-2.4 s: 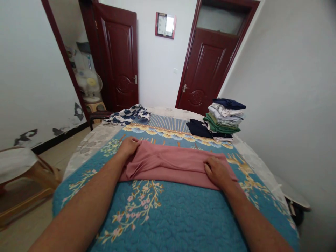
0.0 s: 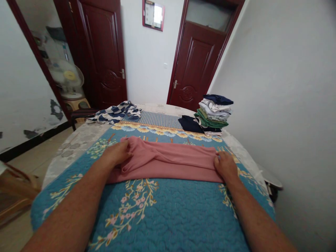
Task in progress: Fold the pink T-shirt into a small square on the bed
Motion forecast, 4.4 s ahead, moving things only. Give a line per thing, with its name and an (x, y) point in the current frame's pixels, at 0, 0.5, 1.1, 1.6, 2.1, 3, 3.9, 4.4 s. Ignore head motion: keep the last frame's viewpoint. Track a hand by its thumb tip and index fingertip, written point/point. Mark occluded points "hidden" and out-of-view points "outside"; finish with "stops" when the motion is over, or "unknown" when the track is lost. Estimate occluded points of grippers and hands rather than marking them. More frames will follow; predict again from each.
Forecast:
left hand: (131, 154)/(130, 149) (131, 161)/(130, 158) (144, 160)/(139, 159) (141, 166)/(141, 165) (126, 142)/(123, 143) (138, 162)/(133, 161) (134, 144)/(133, 143) (128, 143)/(128, 139)
right hand: (217, 156)/(215, 154) (202, 161)/(200, 159) (200, 163)/(198, 159) (173, 163)/(171, 154) (162, 162)/(160, 162) (168, 162)/(164, 162) (162, 149)/(160, 144) (162, 153)/(162, 150)

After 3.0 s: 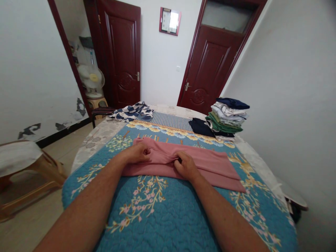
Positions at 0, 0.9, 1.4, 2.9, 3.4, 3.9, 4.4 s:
left hand: (150, 159)/(145, 158) (147, 142)/(146, 141) (141, 141)/(141, 137) (135, 138)/(135, 139) (132, 143)/(132, 143) (136, 144)/(136, 142) (139, 142)/(138, 142)
right hand: (178, 162)/(175, 162) (173, 149)/(171, 144) (173, 153)/(172, 150) (142, 152)/(143, 142) (143, 153)/(146, 143) (125, 164)/(127, 161) (139, 151)/(140, 155)

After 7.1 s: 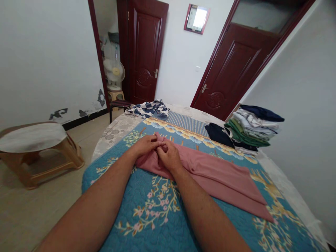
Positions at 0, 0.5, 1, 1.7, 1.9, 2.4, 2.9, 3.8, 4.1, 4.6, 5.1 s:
left hand: (163, 144)/(162, 146) (156, 139)/(156, 136) (154, 144)/(157, 133) (152, 143)/(151, 131) (152, 141)/(149, 133) (151, 143)/(151, 138) (148, 150)/(145, 150) (138, 159)/(141, 156) (143, 161)/(135, 169) (142, 152)/(137, 158) (148, 143)/(145, 142)
right hand: (159, 147)/(159, 147) (156, 153)/(153, 150) (154, 155)/(151, 155) (154, 154)/(152, 155) (154, 153)/(155, 157) (154, 153)/(155, 156) (155, 153)/(155, 155) (154, 168)/(152, 172) (156, 161)/(153, 164) (157, 154)/(155, 154) (155, 157)/(156, 158)

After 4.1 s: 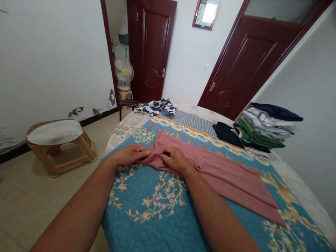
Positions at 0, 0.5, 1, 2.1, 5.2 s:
pink T-shirt: (202, 169) (201, 167) (201, 167) (191, 160) (193, 159)
left hand: (151, 156)/(144, 162) (150, 147)/(145, 153) (155, 139)/(152, 139) (175, 145)/(173, 137) (175, 149)/(174, 141)
right hand: (162, 157)/(160, 159) (164, 150)/(162, 150) (162, 152)/(163, 154) (193, 151)/(197, 147) (264, 184)/(263, 189)

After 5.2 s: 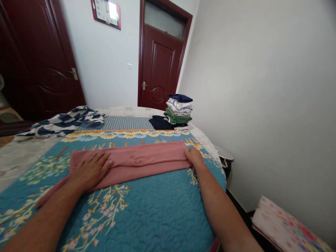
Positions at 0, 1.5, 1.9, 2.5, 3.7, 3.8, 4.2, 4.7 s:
pink T-shirt: (134, 162) (135, 161) (130, 163) (128, 163) (115, 167) stops
left hand: (109, 163)/(108, 154) (100, 157)/(100, 153) (66, 160)/(66, 156) (67, 157)/(64, 157) (70, 157)/(68, 157) (70, 157)/(68, 157) (69, 157)/(68, 158) (67, 155)/(68, 154)
right hand: (186, 149)/(188, 153) (186, 148)/(185, 151) (186, 150)/(185, 152) (185, 148)/(185, 150) (150, 158)/(151, 156) (150, 158)/(150, 157) (143, 158)/(146, 157) (138, 166)/(142, 163)

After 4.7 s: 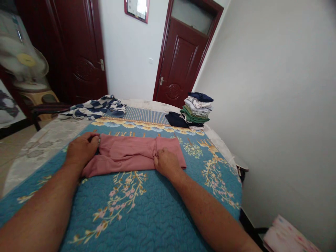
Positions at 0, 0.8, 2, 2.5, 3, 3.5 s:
pink T-shirt: (135, 155) (138, 152) (139, 153) (139, 151) (157, 154) (148, 155)
left hand: (99, 137)/(98, 135) (161, 171)/(166, 158) (160, 168)/(162, 160) (157, 166)/(161, 162) (150, 157)/(153, 154) (107, 140)/(109, 143)
right hand: (156, 156)/(159, 155) (169, 149)/(171, 142) (174, 159)/(178, 149) (176, 149)/(176, 153) (192, 145)/(191, 149) (174, 139)/(175, 138)

